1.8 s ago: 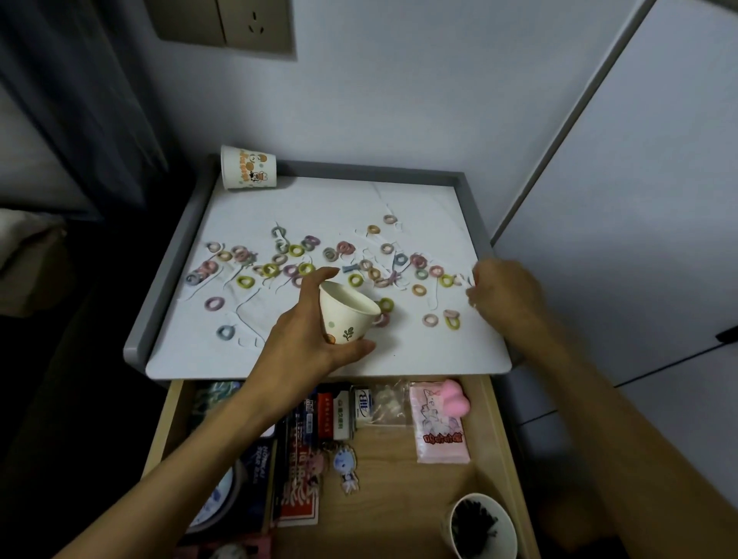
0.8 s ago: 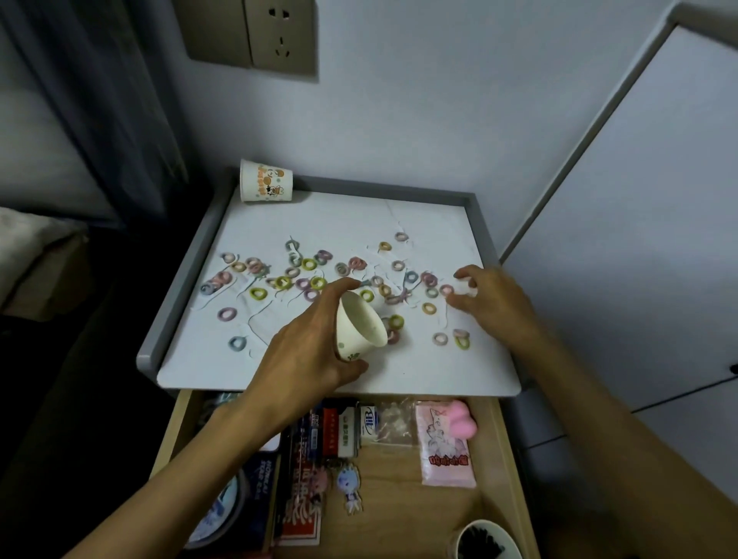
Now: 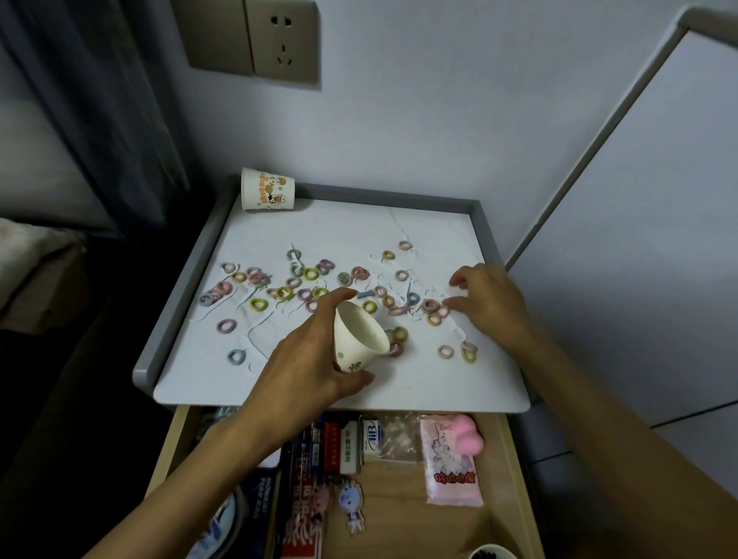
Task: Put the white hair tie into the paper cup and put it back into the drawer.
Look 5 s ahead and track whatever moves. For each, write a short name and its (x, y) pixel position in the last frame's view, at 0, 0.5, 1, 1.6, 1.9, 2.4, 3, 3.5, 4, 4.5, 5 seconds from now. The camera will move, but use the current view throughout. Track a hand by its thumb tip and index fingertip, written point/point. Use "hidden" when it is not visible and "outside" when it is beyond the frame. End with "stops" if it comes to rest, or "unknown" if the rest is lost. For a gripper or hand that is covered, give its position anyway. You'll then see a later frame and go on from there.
white paper cup with green print: (359, 337) (357, 332) (360, 337) (360, 336) (358, 340) (342, 331) (339, 320) (333, 314) (330, 310) (331, 306) (324, 302)
white floss pick: (454, 325) (454, 325) (455, 312) (388, 299) hidden hidden hidden hidden hidden hidden hidden
bunch of white floss picks: hidden hidden hidden hidden hidden hidden (422, 301) (432, 305) (412, 291) (426, 268) (435, 255)
left hand: (373, 378)/(357, 291) (370, 373)/(354, 286) (375, 378)/(359, 291) (373, 378)/(355, 290) (368, 381)/(357, 291) (366, 366)/(340, 288) (366, 356)/(334, 278) (362, 351)/(328, 269) (360, 346)/(325, 265) (364, 342)/(326, 261) (358, 337)/(319, 257)
right hand: (445, 297)/(453, 281) (462, 288)/(468, 288) (458, 315)/(468, 319) (400, 296)/(385, 286) (367, 333)/(360, 312) (426, 323)/(423, 302) (423, 307)/(415, 285) (442, 299)/(441, 301) (408, 300)/(405, 291) (433, 275)/(422, 262) (446, 261)/(426, 246)

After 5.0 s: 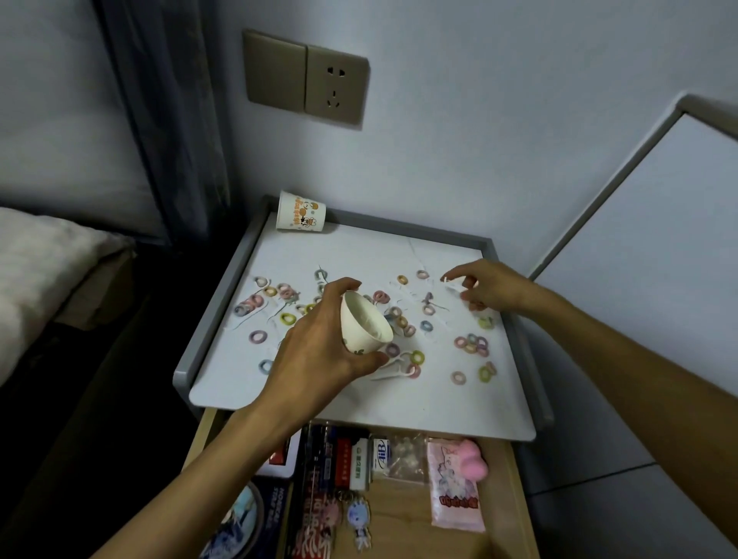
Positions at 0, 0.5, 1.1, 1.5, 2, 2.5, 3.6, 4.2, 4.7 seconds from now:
white paper cup with green print: (363, 323) (364, 324) (365, 321) (364, 322) (356, 321) (355, 325) (341, 302) (338, 299) (335, 298)
bunch of white floss picks: (453, 287) (440, 308) (438, 308) (430, 299) (437, 304) (369, 309) hidden hidden hidden
bunch of white floss picks: hidden hidden hidden hidden hidden hidden (440, 281) (454, 270) hidden
left hand: (392, 357)/(362, 282) (392, 356)/(362, 280) (395, 353)/(363, 280) (396, 356)/(364, 282) (384, 355)/(354, 280) (386, 357)/(358, 276) (369, 336)/(338, 265) (365, 334)/(334, 262) (364, 332)/(331, 260)
right hand: (463, 293)/(445, 278) (444, 316)/(444, 307) (435, 317)/(448, 310) (446, 316)/(442, 309) (459, 311)/(455, 308) (368, 323)/(362, 324) (443, 283)/(435, 273) (463, 250)/(458, 257) (419, 266)/(437, 266)

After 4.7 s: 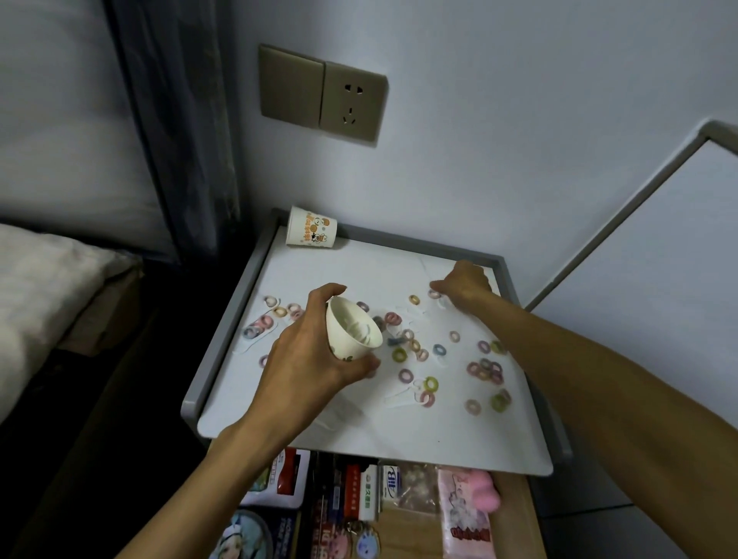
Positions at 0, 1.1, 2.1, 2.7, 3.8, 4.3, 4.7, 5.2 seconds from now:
bunch of white floss picks: hidden (439, 303) (410, 318) (399, 274) hidden hidden hidden hidden
bunch of white floss picks: hidden hidden hidden hidden hidden (414, 320) (427, 347) (450, 335)
right hand: (430, 286)/(448, 287) (446, 310)/(446, 301) (415, 306)/(422, 309) (397, 273)/(393, 279) (409, 326)/(412, 321) (414, 323)/(424, 323) (431, 352)/(435, 353) (466, 336)/(463, 332)

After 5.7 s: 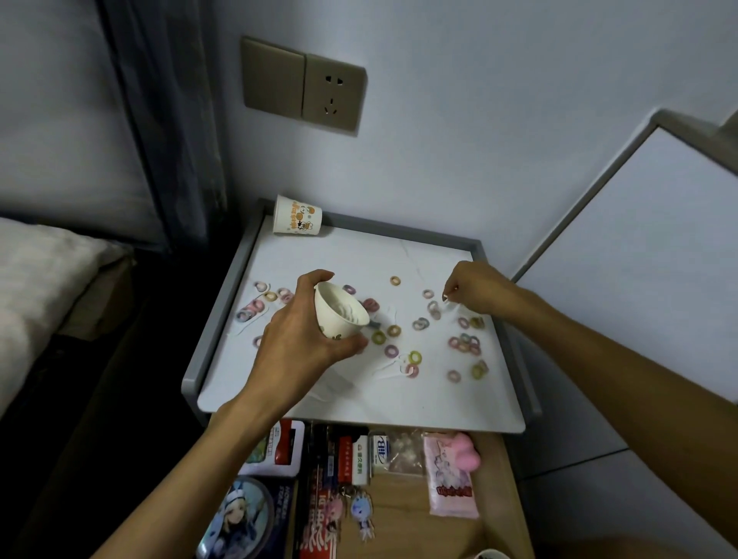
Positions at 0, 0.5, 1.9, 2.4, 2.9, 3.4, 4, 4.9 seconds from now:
white paper cup with green print: (339, 312) (341, 315) (332, 303) (323, 297) (319, 302) (320, 311) (286, 296) (246, 288)
bunch of white floss picks: (447, 303) (435, 306) (408, 304) (396, 313) (402, 312) (327, 294) hidden hidden
left hand: (368, 342)/(335, 275) (368, 346)/(336, 278) (361, 335)/(326, 267) (353, 326)/(315, 261) (349, 329)/(314, 267) (354, 338)/(320, 269) (322, 321)/(277, 259) (282, 309)/(238, 255)
right hand: (454, 296)/(448, 296) (435, 297)/(430, 299) (407, 304)/(408, 308) (397, 323)/(387, 314) (404, 313)/(404, 311) (320, 303)/(307, 300) (370, 318)/(383, 320) (349, 312)/(357, 311)

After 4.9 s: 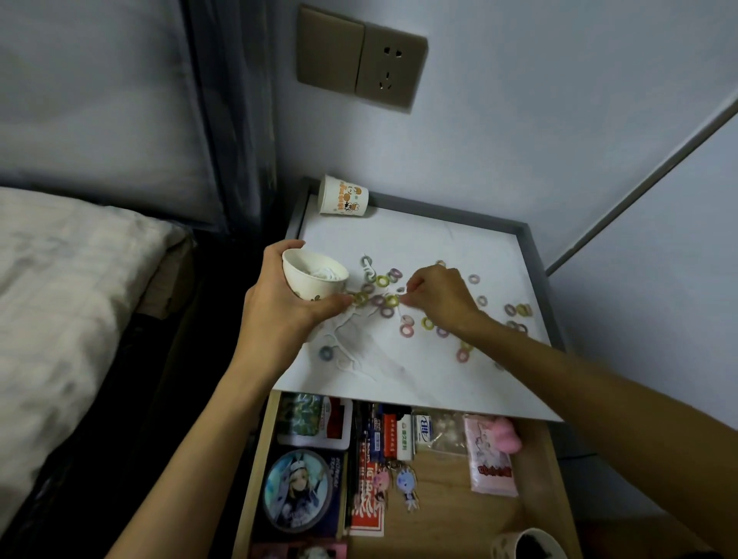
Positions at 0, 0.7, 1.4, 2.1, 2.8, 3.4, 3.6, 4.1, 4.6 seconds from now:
white paper cup with green print: (314, 275) (321, 281) (330, 281) (343, 282) (343, 281) (358, 293) (360, 299) (352, 289) (280, 252)
bunch of white floss picks: hidden (401, 291) (426, 289) (431, 264) (410, 295) (366, 280) (364, 276) (360, 268) hidden
left hand: (349, 298)/(305, 242) (358, 304)/(310, 247) (367, 304)/(320, 245) (378, 305)/(333, 246) (378, 307)/(333, 247) (387, 323)/(351, 257) (389, 326)/(356, 257) (391, 319)/(344, 251) (322, 279)/(266, 224)
right hand: (400, 297)/(407, 296) (400, 301)/(409, 292) (413, 293)/(410, 289) (434, 262)/(428, 275) (416, 307)/(421, 306) (367, 278)/(373, 290) (350, 279)/(349, 286) (350, 254)/(334, 222) (346, 345)/(345, 317)

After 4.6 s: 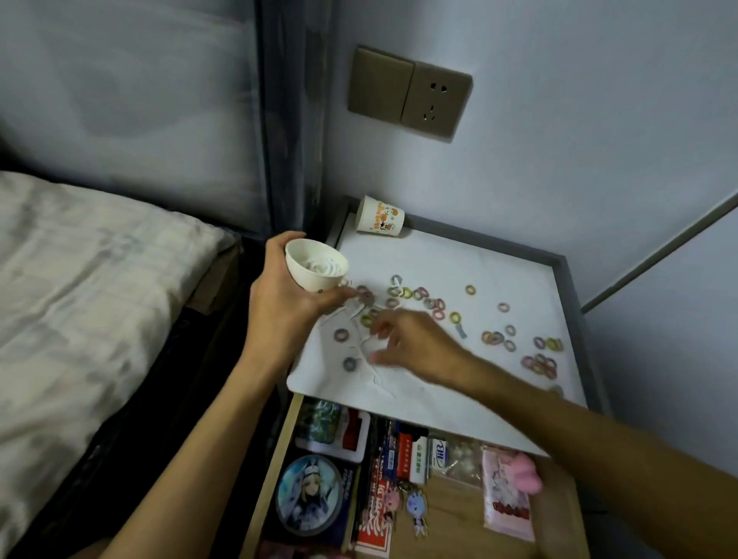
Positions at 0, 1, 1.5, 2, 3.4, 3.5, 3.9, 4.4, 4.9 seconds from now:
white paper cup with green print: (316, 265) (312, 271) (320, 277) (344, 287) (333, 278) stops
bunch of white floss picks: (372, 371) (366, 335) (394, 270) hidden hidden hidden hidden hidden hidden
bunch of white floss picks: hidden hidden (394, 306) (394, 306) (393, 309) (391, 313) (414, 301) (424, 285) (426, 296)
left hand: (352, 293)/(307, 238) (349, 295)/(302, 240) (356, 300)/(314, 247) (373, 317)/(337, 252) (362, 305)/(326, 247) stops
right hand: (368, 359)/(370, 332) (373, 339)/(368, 326) (393, 267)/(392, 266) (359, 238)/(353, 241) (392, 317)/(392, 306) (391, 316)/(394, 308) (421, 301)/(412, 297) (440, 288)/(406, 280) (429, 296)/(424, 293)

